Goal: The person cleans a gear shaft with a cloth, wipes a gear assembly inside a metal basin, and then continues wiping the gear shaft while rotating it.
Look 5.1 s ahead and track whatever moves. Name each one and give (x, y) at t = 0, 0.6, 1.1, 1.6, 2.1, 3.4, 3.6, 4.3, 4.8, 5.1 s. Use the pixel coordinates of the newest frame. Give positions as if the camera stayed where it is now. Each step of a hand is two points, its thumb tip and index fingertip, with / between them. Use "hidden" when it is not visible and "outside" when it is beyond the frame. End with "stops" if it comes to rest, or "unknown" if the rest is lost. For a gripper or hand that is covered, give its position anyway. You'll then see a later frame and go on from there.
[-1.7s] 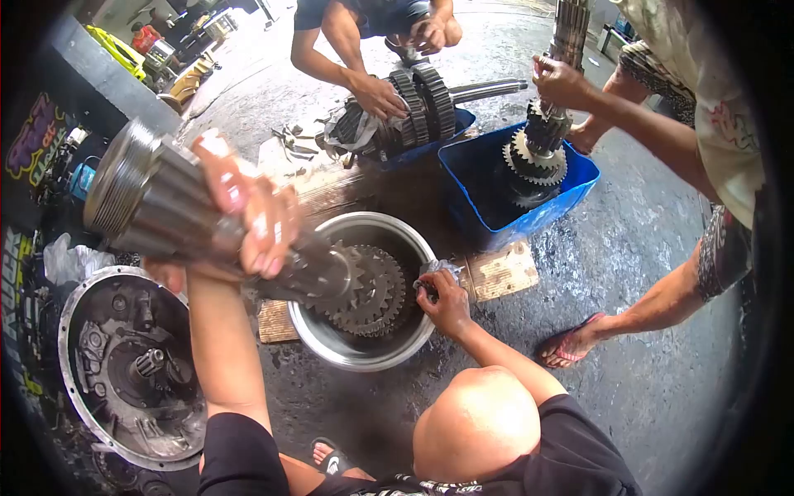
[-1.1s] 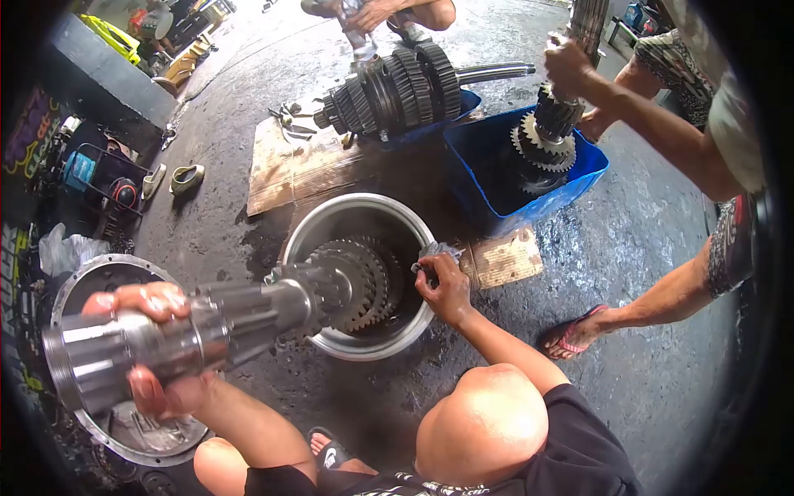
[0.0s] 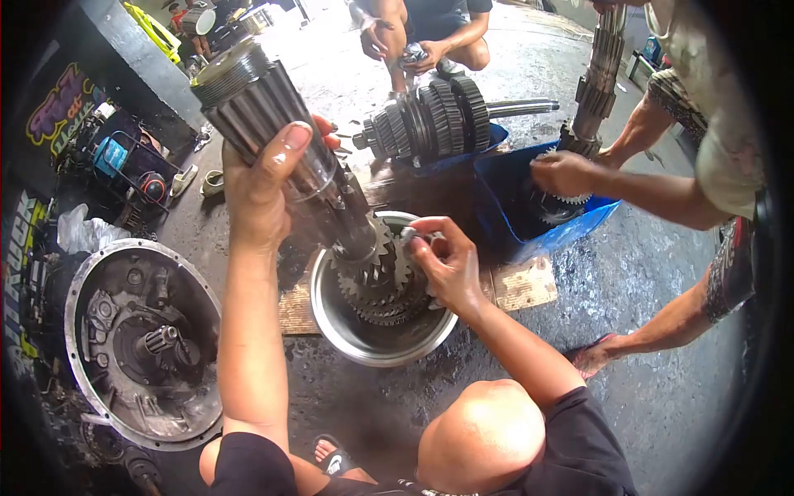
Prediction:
splined steel gear shaft: (310, 180) (284, 191) (269, 217) (259, 232) (270, 220) (280, 207) (277, 209) (244, 206) (256, 201) (276, 204)
small gray cloth: (419, 239) (390, 256) (378, 263) (391, 251) (371, 251) (382, 256) (383, 261) (369, 257) (372, 253) (386, 271)
left hand: (296, 130)/(296, 92) (264, 158)/(273, 112) (220, 189)/(231, 128) (186, 209)/(193, 149) (197, 193)/(206, 130) (208, 161)/(229, 118) (204, 167)/(224, 122) (207, 173)/(216, 136) (220, 166)/(225, 129) (247, 159)/(229, 127)
right hand: (416, 239)/(416, 230) (387, 267)/(390, 252) (377, 265)/(379, 255) (386, 255)/(388, 242) (364, 252)/(365, 238) (381, 246)/(372, 241) (385, 258)/(370, 245) (373, 261)/(365, 244) (376, 259)/(371, 243) (384, 272)/(384, 260)

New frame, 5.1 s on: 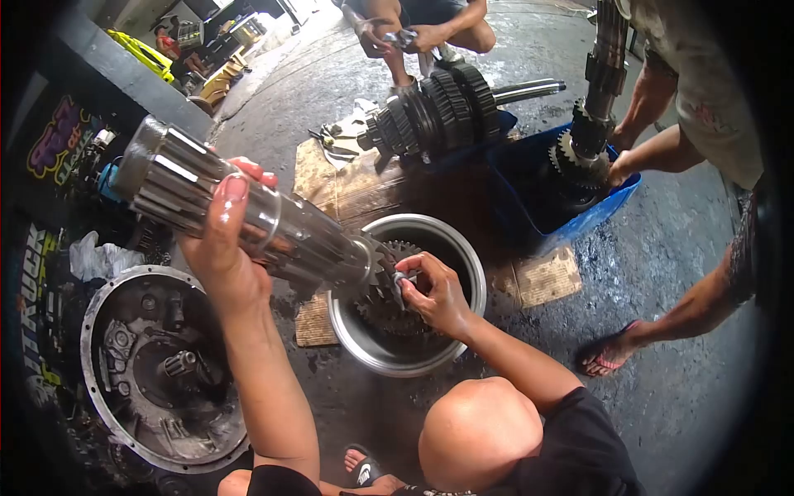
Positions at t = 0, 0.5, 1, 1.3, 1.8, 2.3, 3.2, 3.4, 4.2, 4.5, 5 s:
splined steel gear shaft: (275, 229) (291, 226) (282, 228) (275, 218) (252, 245) (244, 256) (268, 238) (274, 233) (276, 227) (281, 219) (271, 229)
small gray cloth: (404, 280) (410, 282) (427, 258) (354, 252) (351, 275) (318, 271) (361, 255) (342, 240) (367, 273) (357, 255) (324, 256)
left hand: (235, 184)/(214, 150) (230, 210)/(231, 130) (237, 214)/(230, 136) (253, 212)/(241, 137) (237, 237)/(226, 165) (230, 244)/(219, 175) (273, 171)/(246, 168) (274, 170)/(251, 168) (251, 200)/(247, 145) (256, 192)/(248, 143) (246, 199)/(237, 154)
right hand: (402, 282)/(401, 269) (407, 284)/(406, 270) (430, 261)/(429, 247) (350, 258)/(349, 232) (350, 275)/(349, 261) (323, 265)/(318, 250) (357, 251)/(356, 234) (343, 241)/(343, 222) (368, 277)/(360, 252) (356, 255)/(363, 242) (348, 262)/(320, 237)

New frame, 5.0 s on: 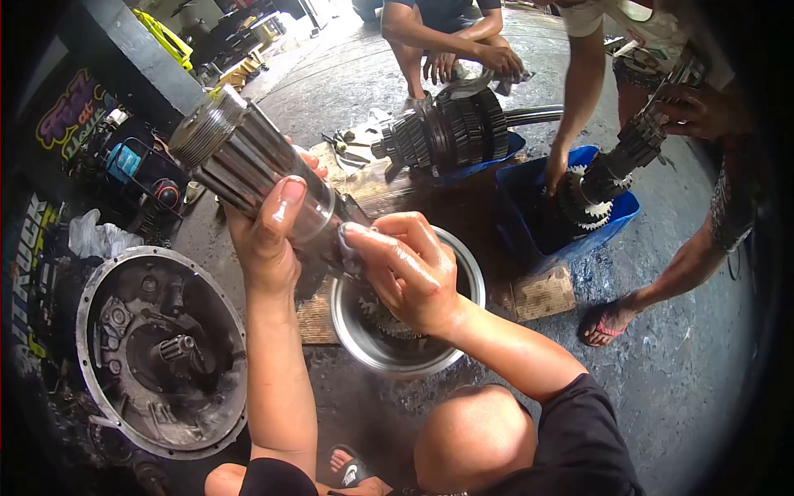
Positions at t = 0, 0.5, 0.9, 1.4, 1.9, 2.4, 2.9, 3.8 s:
splined steel gear shaft: (308, 213) (306, 213) (307, 213) (306, 216) (295, 223) (292, 224) (319, 206) (297, 201)
small gray cloth: (350, 246) (355, 255) (365, 271) (361, 271) (342, 267) (358, 275) (360, 271) (350, 272)
left hand: (291, 182)/(281, 142) (287, 181)/(279, 141) (287, 186)/(276, 139) (290, 194)/(278, 144) (267, 208)/(263, 151) (268, 188)/(262, 152) (301, 154)/(296, 141) (284, 165)/(283, 148)
right hand: (369, 255)/(351, 226) (369, 255)/(360, 239) (375, 271)/(368, 254) (374, 271)/(365, 253) (355, 266)/(346, 250) (374, 270)/(361, 258) (376, 266)/(367, 253) (366, 268)/(361, 261)

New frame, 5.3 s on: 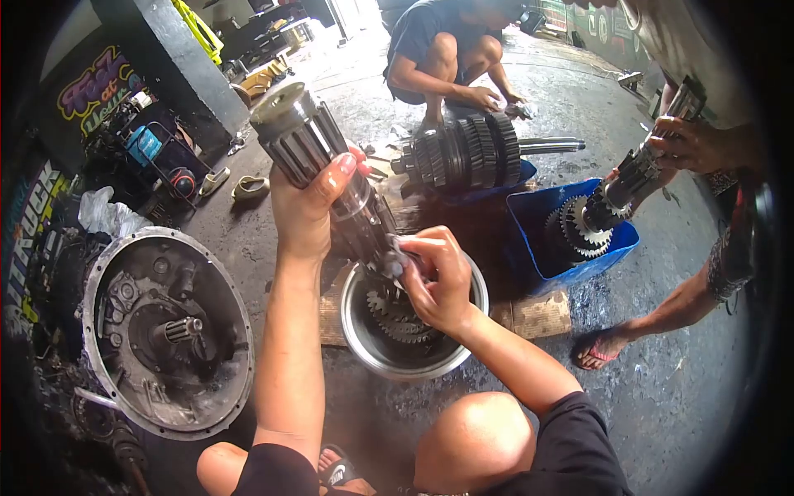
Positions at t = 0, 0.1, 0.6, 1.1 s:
splined steel gear shaft: (350, 205) (346, 204) (319, 223) (302, 237)
small gray cloth: (395, 259) (375, 254) (350, 258) (388, 300)
left hand: (351, 165)/(338, 133) (349, 160)/(340, 138) (305, 181)/(299, 164) (308, 209)/(309, 153)
right hand: (405, 258)/(403, 242) (389, 251)/(383, 234) (362, 251)/(355, 234) (381, 269)/(376, 255)

